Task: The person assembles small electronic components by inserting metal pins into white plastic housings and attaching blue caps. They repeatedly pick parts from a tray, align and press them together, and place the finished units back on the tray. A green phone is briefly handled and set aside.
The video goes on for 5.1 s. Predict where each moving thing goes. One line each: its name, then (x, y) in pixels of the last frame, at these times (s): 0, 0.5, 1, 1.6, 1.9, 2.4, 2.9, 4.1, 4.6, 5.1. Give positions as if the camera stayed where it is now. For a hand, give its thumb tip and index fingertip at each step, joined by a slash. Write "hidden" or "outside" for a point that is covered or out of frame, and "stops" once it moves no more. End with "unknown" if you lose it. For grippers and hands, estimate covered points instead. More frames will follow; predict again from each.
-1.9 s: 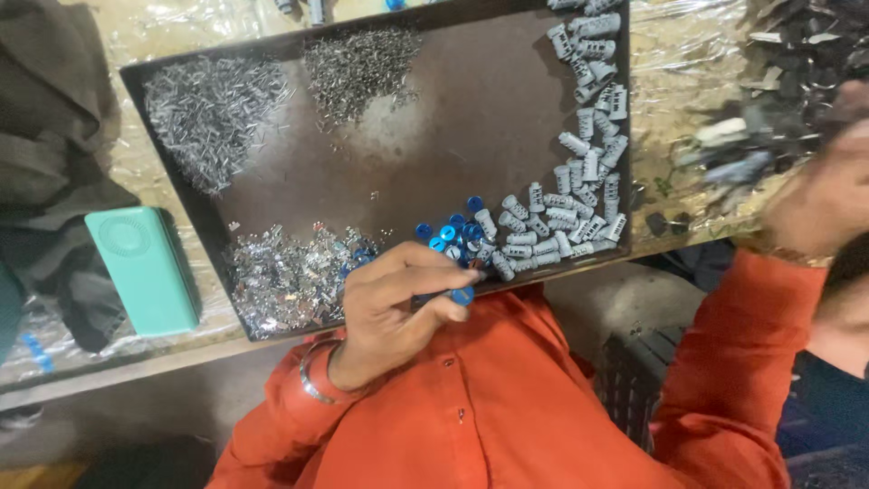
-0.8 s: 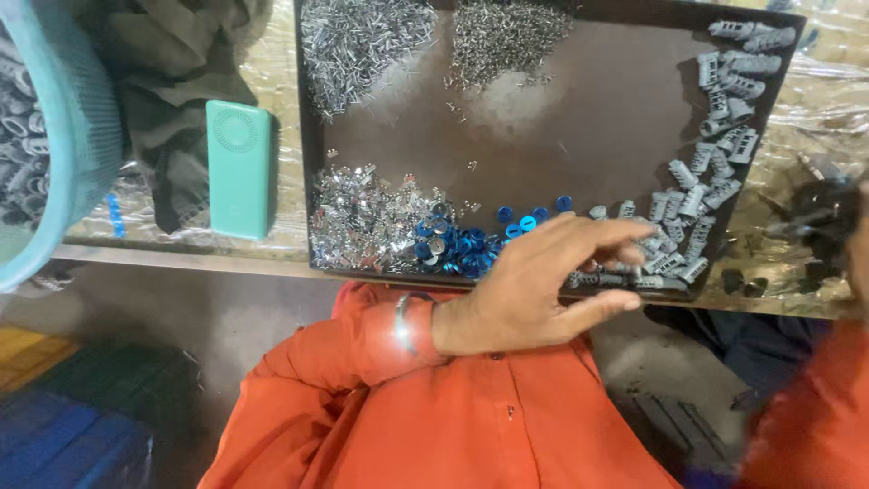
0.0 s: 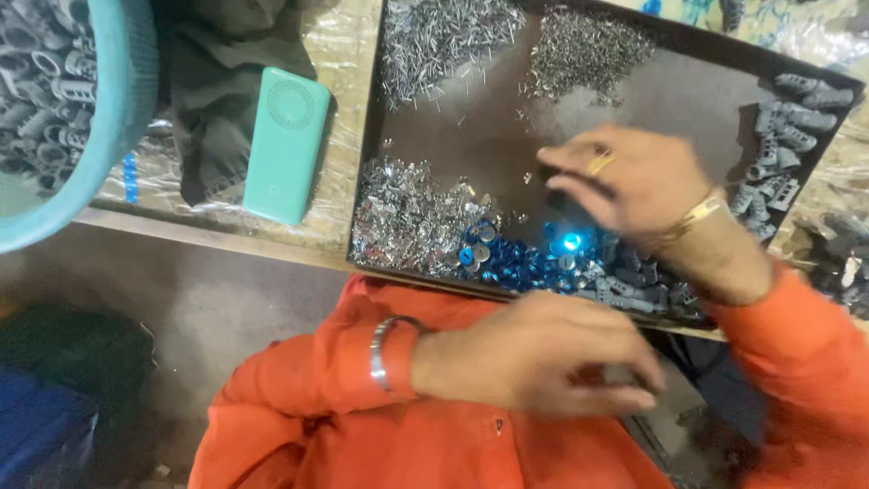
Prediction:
tiny metal shutter assembly: hidden hidden hidden hidden hidden hidden (566, 248) (482, 227) (527, 243) (545, 258)
left hand: (641, 413)/(638, 389) (518, 274)/(519, 261) (517, 246)/(525, 226) (526, 249)/(536, 243) (545, 245)/(551, 247) (557, 244)/(556, 250) (561, 248)/(563, 251) (474, 235)/(470, 230) (517, 246)/(523, 242) (537, 263)/(532, 259)
right hand: (549, 175)/(538, 144) (570, 182)/(562, 183) (628, 155)/(636, 138) (652, 136)/(652, 131) (666, 119)/(664, 113) (660, 143)/(661, 143) (580, 253)/(582, 248) (460, 174)/(455, 160) (551, 254)/(560, 246) (557, 262)/(565, 256)

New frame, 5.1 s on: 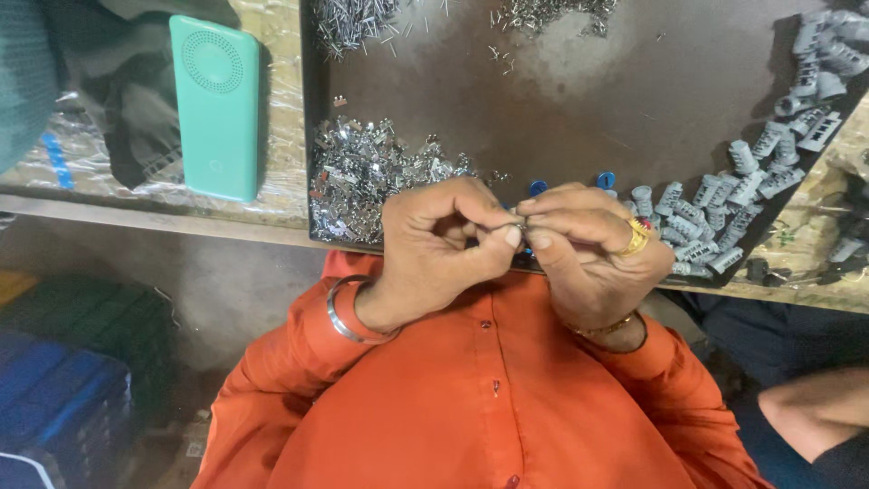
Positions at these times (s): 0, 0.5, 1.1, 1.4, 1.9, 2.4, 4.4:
grey slotted lock cylinder: hidden hidden hidden (584, 226) (552, 259) (570, 214) (652, 330)
tiny metal shutter assembly: (521, 225) (545, 255) (564, 259) (547, 247) (541, 258) hidden hidden
left hand: (512, 233)/(504, 229) (536, 258)/(534, 252) (550, 266)/(547, 258) (543, 252)/(535, 245) (531, 269)/(518, 264) (533, 238)/(528, 224) (663, 346)/(691, 309)
right hand: (538, 229)/(545, 221) (588, 264)/(608, 226) (638, 178)/(662, 170) (598, 238)/(610, 216) (563, 271)/(564, 256) (539, 209)/(539, 217) (721, 369)/(715, 333)

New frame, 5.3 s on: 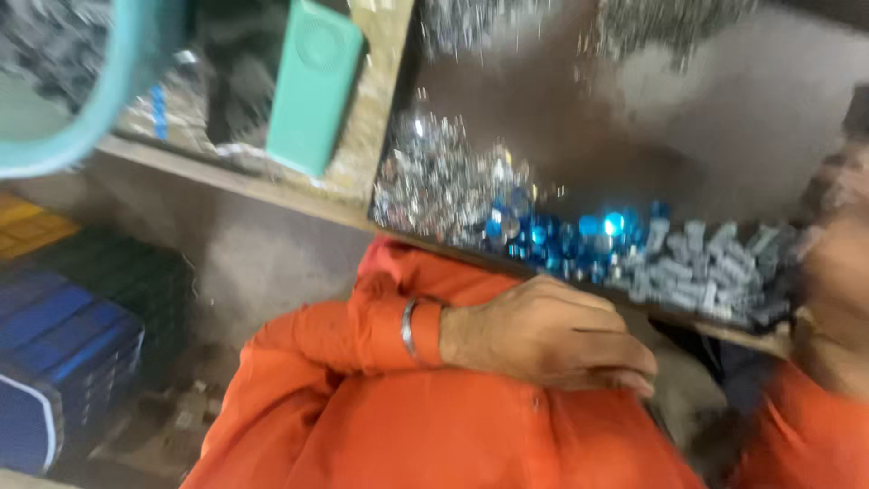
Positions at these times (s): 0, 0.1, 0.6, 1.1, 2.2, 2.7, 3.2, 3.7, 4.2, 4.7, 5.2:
tiny metal shutter assembly: hidden hidden hidden hidden hidden (543, 214) (544, 239) (499, 220) (516, 221) (473, 224) (498, 207)
left hand: (650, 404)/(655, 373) (650, 426)/(658, 398) (479, 191)/(479, 171) (470, 183)/(477, 162) (495, 200)/(495, 198) (530, 218)/(537, 222) (533, 242)/(538, 241) (493, 225)/(498, 223) (503, 224)/(511, 217) (475, 216)/(460, 215) (486, 208)/(487, 208)
right hand: (653, 182)/(665, 138) (540, 181)/(532, 142) (569, 128)/(580, 104) (629, 129)/(633, 121) (639, 109)/(641, 102) (596, 224)/(564, 211) (561, 239)/(563, 230) (530, 233)/(528, 216) (538, 227)/(533, 222) (506, 26)/(512, 14) (570, 207)/(569, 213)

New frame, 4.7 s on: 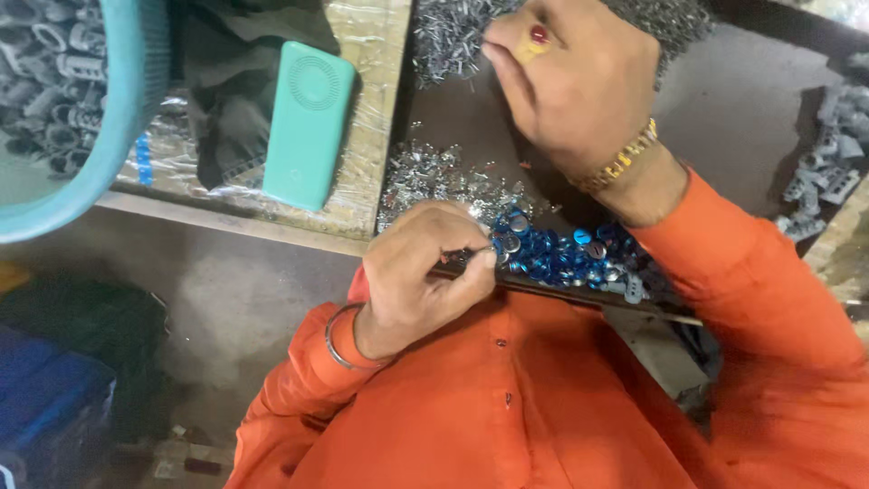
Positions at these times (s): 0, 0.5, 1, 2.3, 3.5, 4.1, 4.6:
tiny metal shutter assembly: (492, 250) (507, 230) (528, 252) (550, 265) (569, 288) (578, 295) (581, 292)
left hand: (492, 243)/(479, 243) (496, 232)/(496, 231) (522, 255)/(518, 245) (537, 267)/(537, 259) (560, 295)/(549, 292) (569, 298)/(557, 294) (572, 296)/(566, 293)
right hand: (504, 62)/(510, 52) (583, 228)/(580, 233) (581, 251)/(585, 231) (558, 262)/(569, 256) (584, 284)/(590, 276) (593, 294)/(597, 282) (584, 292)/(604, 288)

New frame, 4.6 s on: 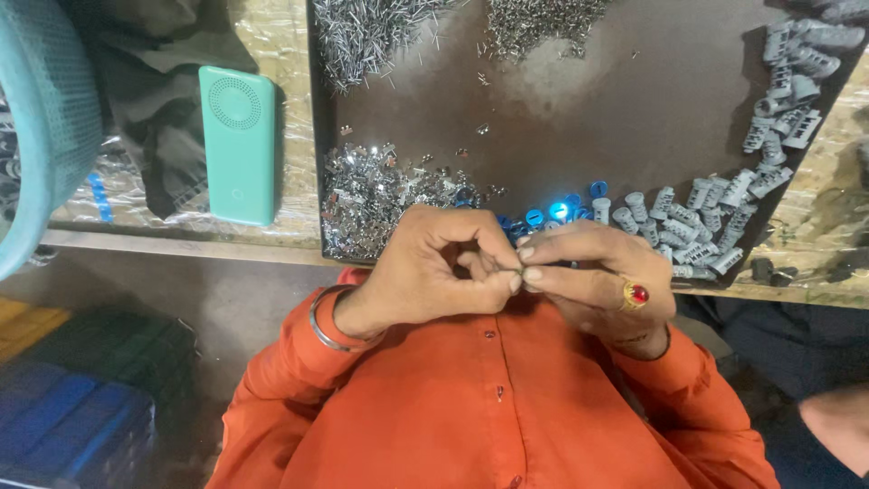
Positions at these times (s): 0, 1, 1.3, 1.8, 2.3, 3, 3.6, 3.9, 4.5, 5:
grey slotted lock cylinder: hidden (611, 205) (553, 256) (561, 269) (541, 227) (541, 236) (543, 266) (525, 274) (562, 275) (574, 275)
round blue cap: hidden hidden hidden hidden hidden (645, 181) (565, 268) (542, 279) (579, 278) (591, 279)
tiny metal shutter assembly: (521, 273) (543, 254) (536, 258) (540, 272) hidden hidden hidden hidden hidden hidden
left hand: (512, 278)/(506, 276) (535, 254)/(529, 252) (530, 261)/(519, 258) (533, 278)/(516, 277) (527, 246)/(520, 233) (530, 257)/(543, 243) (563, 274)/(576, 246) (539, 286)/(558, 264) (580, 289)/(602, 264) (587, 293)/(608, 266)
right hand: (528, 273)/(541, 267) (586, 223)/(592, 211) (563, 266)/(569, 240) (576, 279)/(556, 258) (559, 244)/(565, 235) (646, 194)/(657, 165) (574, 278)/(599, 263) (824, 203)/(851, 192) (845, 204)/(864, 199) (824, 230)/(840, 233)

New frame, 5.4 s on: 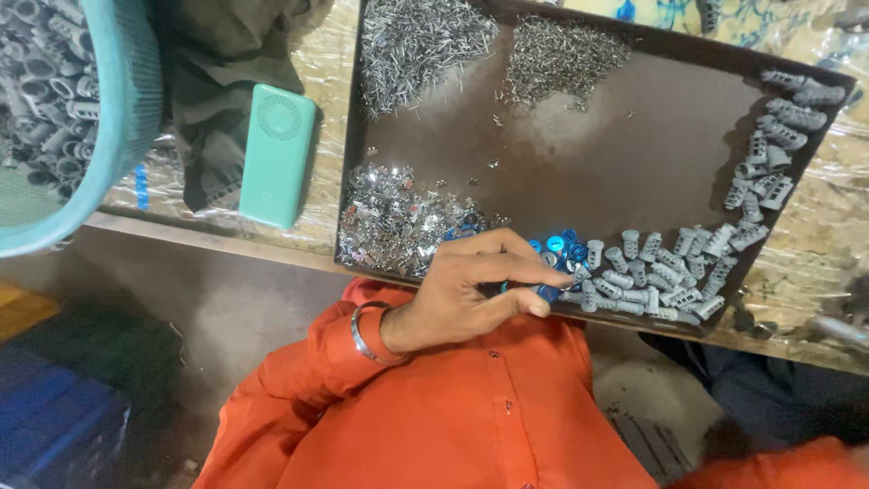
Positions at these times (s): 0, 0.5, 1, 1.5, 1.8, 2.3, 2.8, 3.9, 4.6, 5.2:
grey slotted lock cylinder: (532, 288) (570, 325) hidden hidden hidden hidden hidden hidden hidden hidden
round blue cap: (549, 292) (584, 327) hidden hidden hidden hidden hidden hidden hidden hidden
tiny metal shutter assembly: hidden hidden hidden hidden hidden hidden (512, 253) (467, 248) (496, 253) (501, 260)
left hand: (546, 304)/(561, 276) (589, 343)/(603, 309) (567, 341)/(569, 318) (484, 303)/(466, 282) (459, 259)/(454, 248) (468, 250)/(482, 227) (501, 251)/(509, 257) (461, 250)/(459, 246) (489, 252)/(490, 248) (495, 262)/(491, 257)
right hand: (809, 307)/(822, 316) (636, 353)/(660, 349) (781, 245)/(787, 248) (508, 191)/(506, 180) (482, 222)/(474, 211) (568, 129)/(570, 129) (528, 255)/(531, 251) unknown

